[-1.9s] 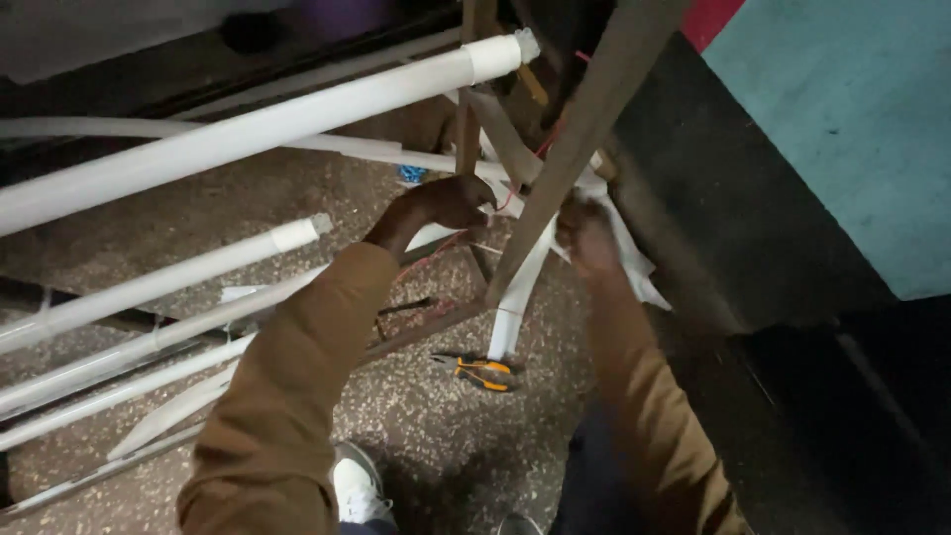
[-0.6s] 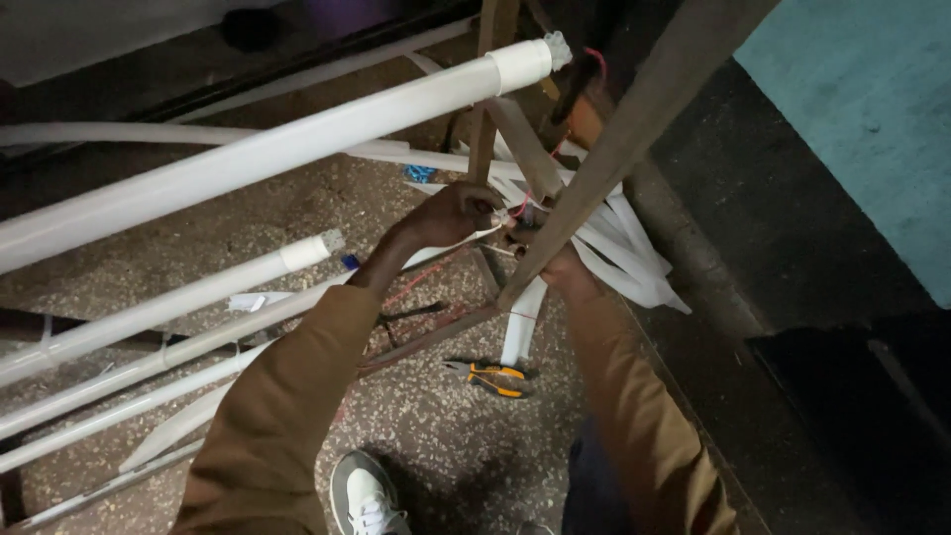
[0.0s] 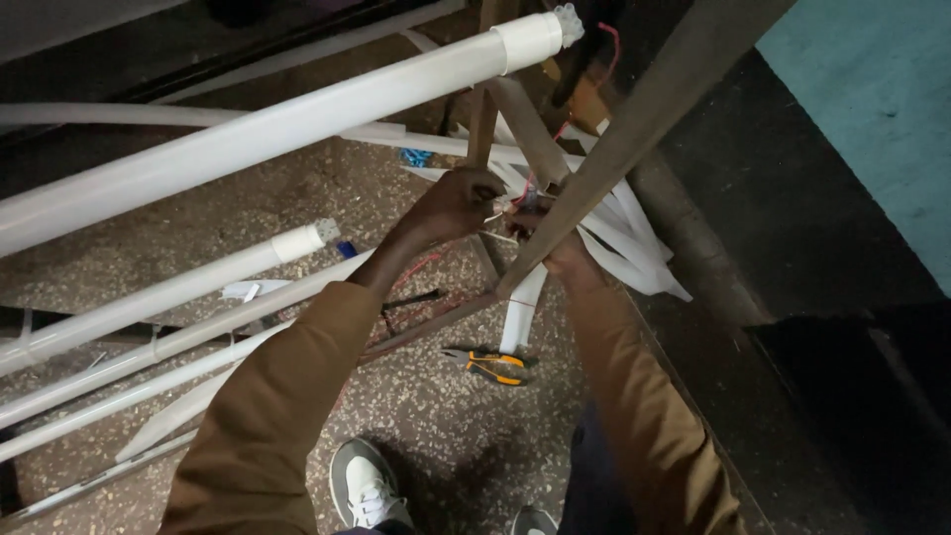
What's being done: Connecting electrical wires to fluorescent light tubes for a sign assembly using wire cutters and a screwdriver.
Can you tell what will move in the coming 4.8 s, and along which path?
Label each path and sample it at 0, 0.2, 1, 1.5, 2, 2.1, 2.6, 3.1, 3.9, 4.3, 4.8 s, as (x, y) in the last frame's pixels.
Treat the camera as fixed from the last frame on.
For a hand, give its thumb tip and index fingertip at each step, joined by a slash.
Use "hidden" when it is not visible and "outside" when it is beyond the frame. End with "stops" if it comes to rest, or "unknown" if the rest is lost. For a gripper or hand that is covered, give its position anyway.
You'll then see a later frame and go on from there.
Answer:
thin red wire: (525, 193) (527, 191) (525, 195) (527, 199) (518, 187) (517, 184) (456, 136) (443, 134) (437, 209) (382, 185) (450, 164)
left hand: (497, 209)/(509, 197) (496, 209)/(500, 199) (494, 201)/(500, 191) (521, 198)/(537, 164) (533, 161)/(532, 159) (518, 155)/(522, 146) (450, 200)/(458, 194) (448, 208)/(437, 198) (440, 228)/(421, 226) (396, 198)/(412, 196) (430, 200)/(429, 208)
right hand: (513, 210)/(515, 201) (516, 215)/(516, 205) (510, 218)/(508, 205) (524, 208)/(516, 201) (527, 176)/(543, 194) (523, 195)/(517, 185) (599, 201)/(588, 212) (475, 250)/(489, 200) (483, 228)/(501, 193) (461, 251)/(459, 203) (451, 177)/(456, 174)

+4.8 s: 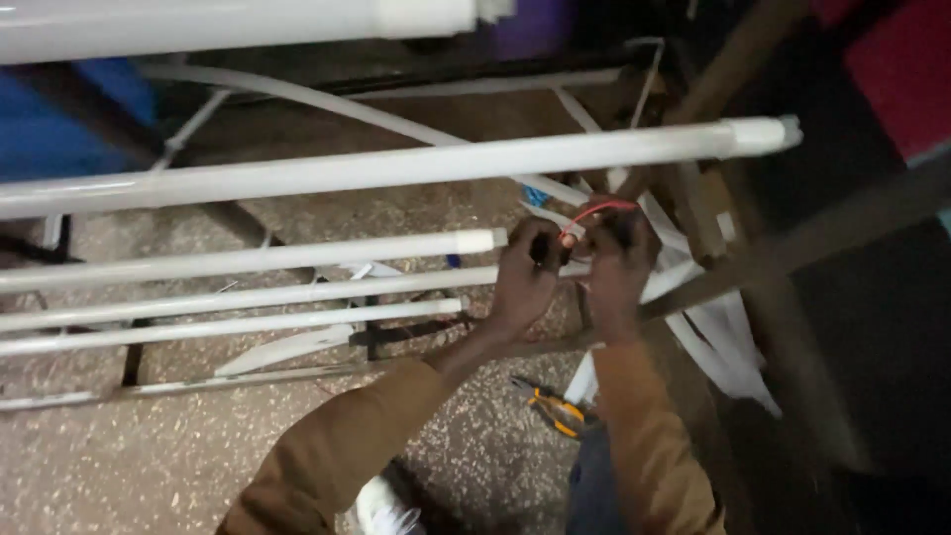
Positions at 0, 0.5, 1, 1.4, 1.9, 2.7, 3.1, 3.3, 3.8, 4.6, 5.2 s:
thin red wire: (591, 210) (580, 236) (541, 263) (515, 264) (511, 265) (502, 263) (506, 260) (507, 259) (511, 261) (517, 260) (514, 270)
left hand: (561, 236)/(559, 244) (545, 299)/(533, 294) (500, 268)/(516, 248) (482, 259)/(487, 275) (487, 272)/(492, 269) (488, 274)/(490, 268) (493, 268)/(489, 266) (488, 265)/(496, 263) (481, 265)/(483, 270) (475, 268)/(478, 272) (472, 266)/(472, 274)
right hand: (589, 221)/(597, 220) (564, 250)/(557, 248) (553, 274)/(548, 267) (529, 258)/(519, 253) (526, 270)/(519, 267) (520, 263)/(519, 261) (521, 261)/(516, 260) (517, 260)/(513, 263) (518, 261)/(507, 261) (525, 284)/(515, 300) (523, 292)/(509, 295)

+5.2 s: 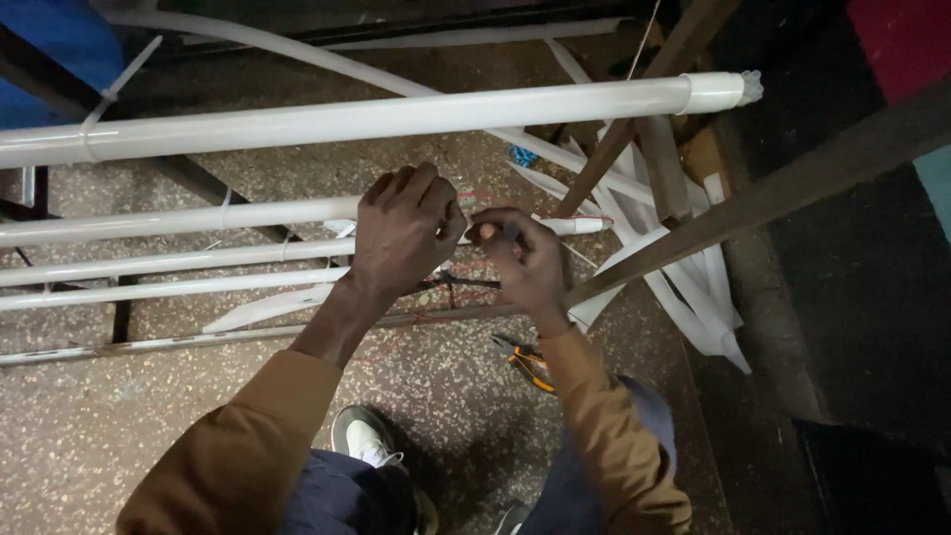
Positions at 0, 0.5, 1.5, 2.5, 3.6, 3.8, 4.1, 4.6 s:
orange and black pliers: (526, 361) (517, 351) (506, 338) (488, 274) (515, 268) (530, 261) (524, 266) (540, 280)
thin red wire: (483, 208) (517, 203) (514, 209) (519, 211) (505, 213) (491, 209) stops
right hand: (488, 229)/(475, 232) (440, 289)/(454, 293) (515, 350)/(515, 340) (468, 289)/(471, 264) (508, 277)/(509, 251) (520, 261)/(518, 249) (508, 262)/(514, 248) (524, 279)/(536, 277)

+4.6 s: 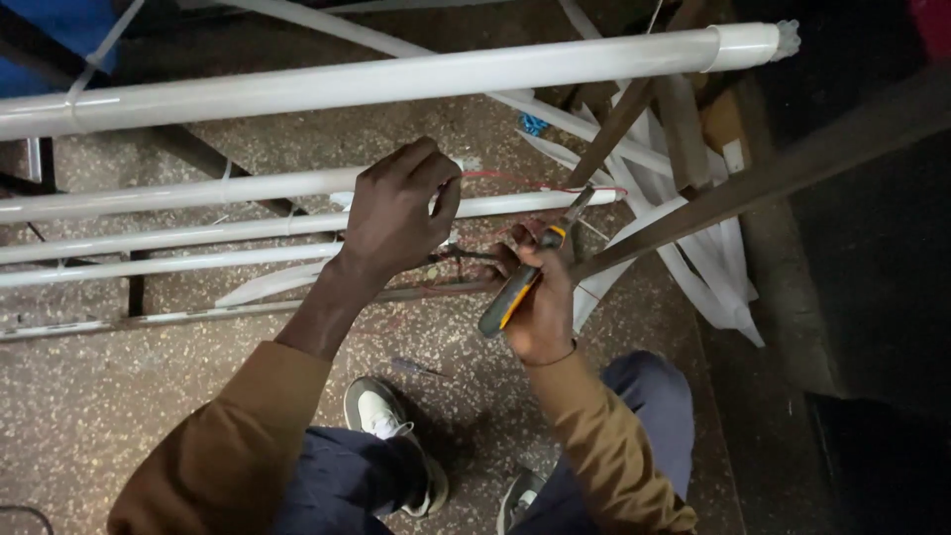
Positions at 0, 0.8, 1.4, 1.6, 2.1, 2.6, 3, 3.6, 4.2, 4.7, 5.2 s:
orange and black pliers: (544, 250) (536, 237) (560, 218) (565, 219) (603, 219) (591, 214) (590, 218) (591, 233) (591, 224) (589, 226) (601, 265)
thin red wire: (493, 174) (499, 174) (539, 189) (576, 189) (596, 172) (608, 189) (609, 190) (590, 176) (587, 201) (574, 196) (553, 218)
left hand: (454, 175)/(450, 184) (459, 172)/(461, 175) (518, 185)/(524, 176) (552, 193)/(549, 180) (572, 182)/(582, 176) (556, 198)/(579, 192) (549, 199)/(573, 193) (566, 180)/(585, 175) (577, 203)/(588, 198) (577, 204)/(577, 195) (550, 222)/(570, 222)
right hand: (528, 248)/(541, 247) (493, 243)/(502, 239) (532, 248)/(538, 200) (539, 249)/(558, 195) (571, 232)/(593, 190) (570, 225)/(585, 201) (559, 221)/(567, 201) (560, 246)/(572, 224) (555, 236)/(604, 192) (567, 238)/(583, 198) (574, 287)/(573, 255)

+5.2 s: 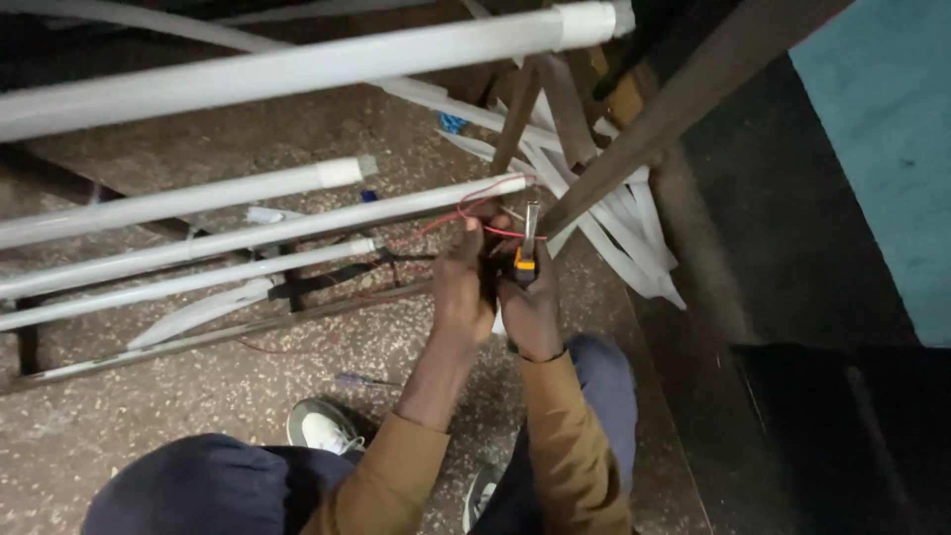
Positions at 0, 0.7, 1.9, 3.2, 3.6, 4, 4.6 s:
orange and black pliers: (528, 257) (552, 282) (526, 290) (519, 293) stops
thin red wire: (475, 217) (482, 194) (454, 205) (451, 209) (454, 211) (454, 208) (464, 206)
left hand: (472, 221)/(493, 219) (485, 233)/(497, 235) (453, 224)/(470, 217) (474, 233)/(482, 244) (479, 234)/(491, 241) (481, 232)/(494, 246) (485, 228)/(484, 242)
right hand: (506, 282)/(500, 251) (521, 264)/(533, 260) (505, 292)/(510, 278) (500, 293)/(502, 276) (499, 293)/(505, 273) (503, 289)/(510, 274) (500, 313)/(503, 293)

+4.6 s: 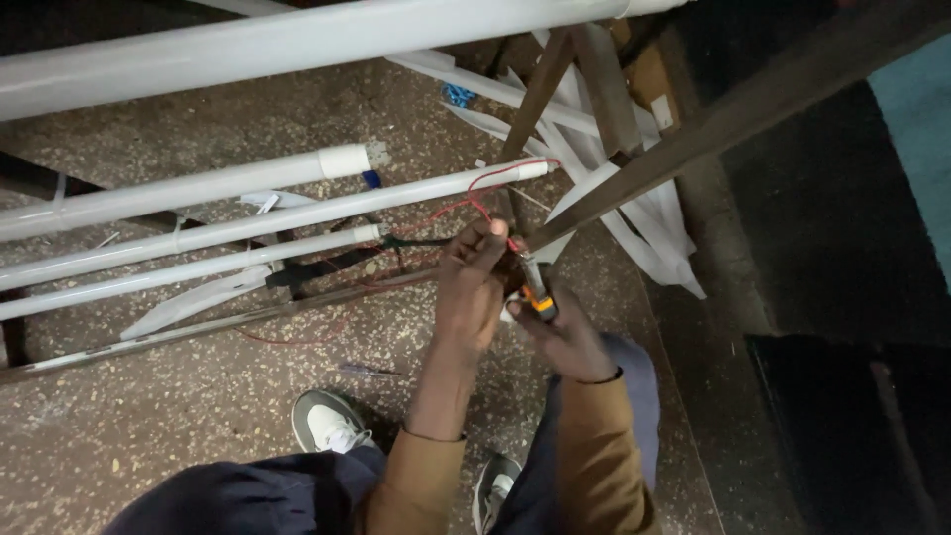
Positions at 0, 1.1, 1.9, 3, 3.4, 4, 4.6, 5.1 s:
orange and black pliers: (538, 294) (566, 287) (572, 286) (573, 295) (581, 293) (574, 291) (569, 294) (563, 277)
thin red wire: (474, 198) (482, 204) (476, 199) (486, 200) (494, 181) (486, 182) (478, 195) (477, 176)
left hand: (498, 222)/(497, 237) (548, 242)/(533, 234) (544, 240)/(532, 230) (560, 240)/(545, 235) (587, 253)/(580, 236) (558, 247)/(560, 241) (555, 249)/(558, 244) (526, 225)/(554, 224)
right hand: (512, 310)/(515, 288) (561, 257)/(569, 263) (540, 273)/(543, 270) (548, 287)/(556, 277) (555, 277)/(549, 283) (544, 280)/(558, 258) (554, 279)/(553, 290) (540, 282)/(547, 298)

